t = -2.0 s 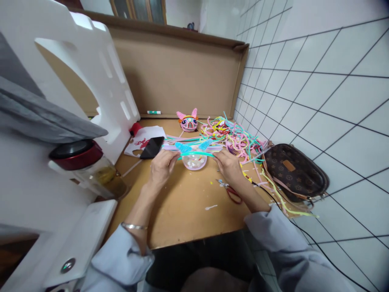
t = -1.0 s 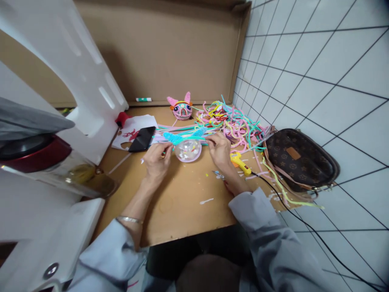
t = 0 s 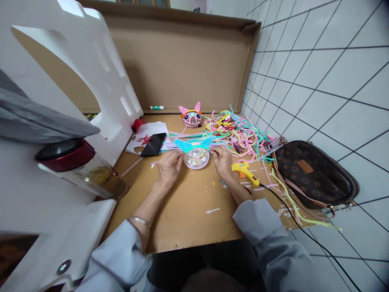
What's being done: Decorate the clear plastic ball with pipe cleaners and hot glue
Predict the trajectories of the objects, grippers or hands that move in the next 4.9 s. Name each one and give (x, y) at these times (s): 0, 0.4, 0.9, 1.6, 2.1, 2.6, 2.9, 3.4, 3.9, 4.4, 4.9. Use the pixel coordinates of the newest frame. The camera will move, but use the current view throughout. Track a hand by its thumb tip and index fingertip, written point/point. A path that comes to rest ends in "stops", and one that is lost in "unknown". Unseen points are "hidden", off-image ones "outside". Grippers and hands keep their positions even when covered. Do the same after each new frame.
teal pipe cleaner strand: (196, 148) (196, 148) (196, 148) (198, 148) (196, 147) (196, 147) (196, 147) (195, 148) (197, 148) (195, 146) (200, 160)
right hand: (212, 152)/(207, 151) (211, 152)/(205, 151) (211, 156)/(205, 152) (209, 152)/(209, 153) (206, 154)/(206, 155) (206, 154)/(205, 155) (206, 154)/(206, 155) (205, 156)/(206, 152) (209, 154)/(208, 153) (208, 158)/(209, 158) (229, 156)/(204, 176)

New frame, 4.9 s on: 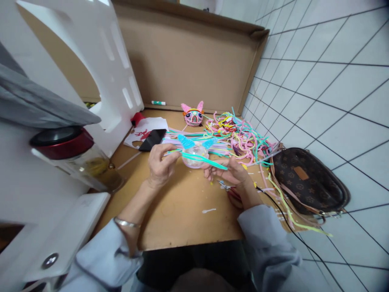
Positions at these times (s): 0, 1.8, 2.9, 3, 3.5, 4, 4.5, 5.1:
teal pipe cleaner strand: (201, 159) (201, 162) (196, 149) stops
left hand: (176, 156)/(182, 158) (173, 164)/(177, 155) (177, 151)/(177, 154) (176, 151)/(177, 153) (178, 153)/(179, 154) (178, 156)/(178, 157) (179, 155)/(178, 158) (180, 154)/(180, 158)
right hand: (231, 157)/(203, 176) (201, 160)/(200, 159) (219, 151)/(212, 150) (219, 150)/(214, 149) (214, 149)/(209, 148) (210, 152)/(208, 149) (208, 153)/(206, 151) (205, 151)/(205, 155)

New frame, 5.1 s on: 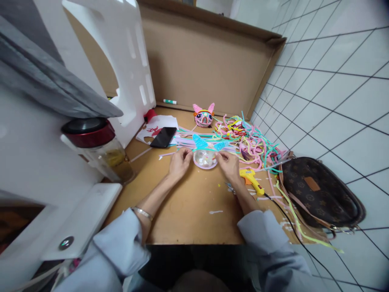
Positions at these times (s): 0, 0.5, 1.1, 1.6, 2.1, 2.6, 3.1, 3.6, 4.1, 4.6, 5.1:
teal pipe cleaner strand: (205, 150) (196, 152) (195, 152) (195, 151) (193, 151) (194, 151) (191, 153) (192, 155) stops
left hand: (191, 153)/(190, 157) (193, 155)/(192, 158) (192, 154)/(192, 158) (192, 154)/(191, 158) (190, 154)/(191, 157) (191, 156)/(192, 158) (189, 159)/(190, 162) (189, 161)/(192, 161) stops
right hand: (215, 153)/(214, 156) (218, 151)/(218, 159) (218, 153)/(217, 159) (219, 154)/(216, 158) (218, 155)/(216, 158) (219, 154)/(217, 158) (217, 158)/(211, 154) (219, 161)/(212, 152) (219, 161)/(216, 153) (217, 157)/(216, 153) (217, 157)/(217, 154)

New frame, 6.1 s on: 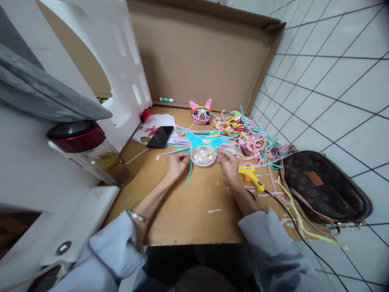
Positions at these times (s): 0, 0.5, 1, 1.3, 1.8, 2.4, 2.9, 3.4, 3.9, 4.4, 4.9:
left hand: (188, 159)/(191, 159) (188, 157)/(191, 159) (189, 153)/(188, 163) (189, 153)/(188, 162) (188, 155)/(187, 162) (192, 152)/(188, 159) (190, 155)/(187, 163) (189, 157)/(187, 165) (188, 157)/(188, 161) (188, 153)/(189, 164) (191, 159)/(187, 167)

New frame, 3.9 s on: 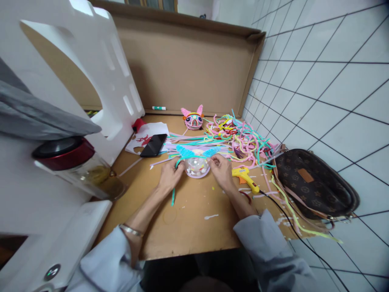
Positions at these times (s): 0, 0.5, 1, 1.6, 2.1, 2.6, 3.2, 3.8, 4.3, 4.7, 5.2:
teal pipe cleaner strand: (179, 162) (182, 163) (184, 168) (184, 168) (183, 168) (182, 166) (186, 165) stops
left hand: (182, 164)/(182, 168) (181, 160)/(183, 171) (184, 166)/(181, 174) (183, 166)/(185, 173) (188, 162)/(185, 169) (189, 161)/(184, 166) (190, 166)/(186, 168) stops

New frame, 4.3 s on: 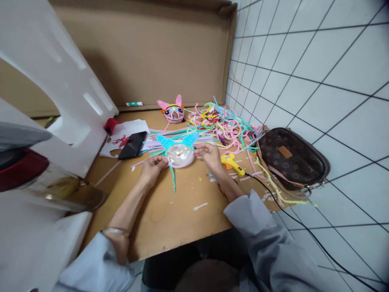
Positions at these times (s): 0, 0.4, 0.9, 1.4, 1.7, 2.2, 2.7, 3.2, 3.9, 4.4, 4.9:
right hand: (198, 151)/(196, 149) (195, 154)/(193, 151) (197, 154)/(191, 152) (198, 155)/(193, 150) (198, 154)/(195, 146) (199, 152)/(198, 148) (189, 150)/(198, 146) (189, 150)/(198, 148) (188, 150)/(199, 147) (188, 150)/(198, 146) (195, 148)/(200, 145)

